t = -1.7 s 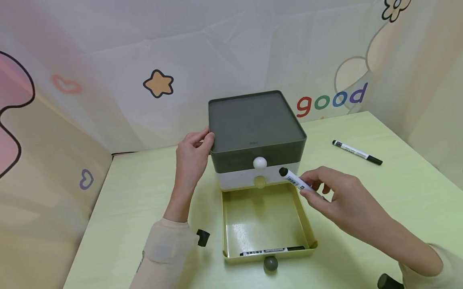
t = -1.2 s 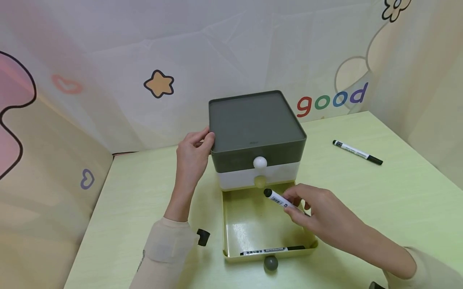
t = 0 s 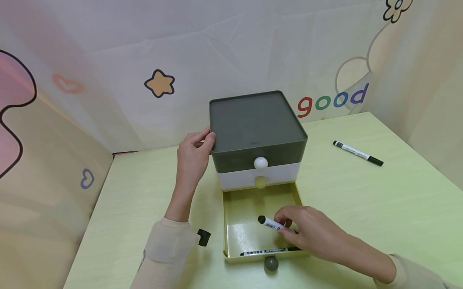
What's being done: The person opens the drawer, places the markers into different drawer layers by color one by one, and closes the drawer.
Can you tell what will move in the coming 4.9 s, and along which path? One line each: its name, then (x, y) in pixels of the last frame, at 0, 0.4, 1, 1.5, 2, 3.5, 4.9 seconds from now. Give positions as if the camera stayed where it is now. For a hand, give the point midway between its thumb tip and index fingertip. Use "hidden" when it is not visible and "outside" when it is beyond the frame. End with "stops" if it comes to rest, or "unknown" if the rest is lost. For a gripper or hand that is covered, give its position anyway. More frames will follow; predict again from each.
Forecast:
white marker with black cap: (282, 229) (282, 230) (270, 238) stops
right hand: (275, 224) (274, 225) (276, 225) (285, 213) (308, 195) (357, 160) (356, 145)

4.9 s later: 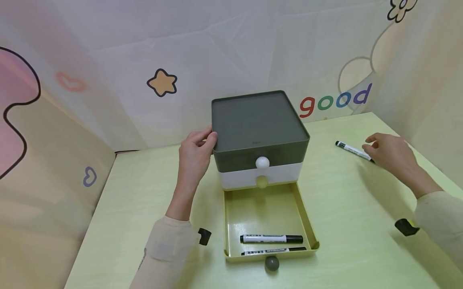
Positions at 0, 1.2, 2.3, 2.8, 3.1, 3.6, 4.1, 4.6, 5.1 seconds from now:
white marker with black cap: (360, 153) (356, 152) (356, 147) (360, 146) (361, 146) (361, 144) (357, 146) (343, 155) (316, 175)
right hand: (359, 145) (349, 150) (346, 148) (350, 148) (350, 148) (351, 147) (348, 150) (335, 160) (311, 178)

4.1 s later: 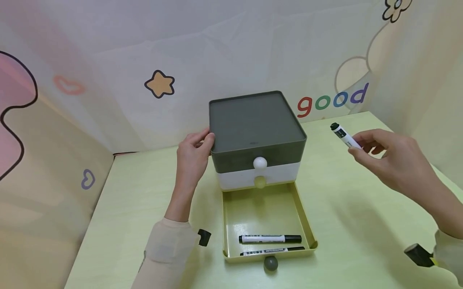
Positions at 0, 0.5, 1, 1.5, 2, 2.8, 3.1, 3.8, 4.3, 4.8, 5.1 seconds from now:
white marker with black cap: (353, 145) (338, 155) (311, 175) (293, 195) (285, 205) (283, 215) (281, 217) (271, 228) stops
right hand: (345, 149) (332, 159) (308, 178) (289, 194) (279, 202) (277, 211) (276, 212) (275, 216) (281, 226) (284, 242) (281, 252)

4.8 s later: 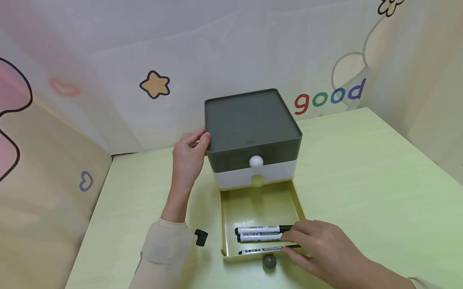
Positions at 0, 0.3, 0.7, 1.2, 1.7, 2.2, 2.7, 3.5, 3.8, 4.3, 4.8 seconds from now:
yellow-green drawer with dark knob: (265, 222) (265, 222) (265, 222) (265, 222) (264, 222) (264, 216) (263, 210) (260, 201) (259, 198) (257, 195) (256, 191)
right hand: (281, 241) (278, 250) (273, 256) (269, 259) (264, 265) (268, 244) (266, 232) (262, 211) (260, 205) (257, 199) (257, 193)

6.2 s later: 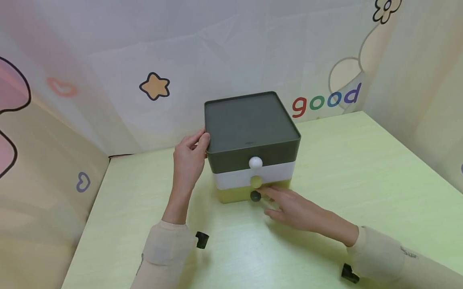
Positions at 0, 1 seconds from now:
left hand: (211, 132) (202, 139)
right hand: (261, 197) (295, 174)

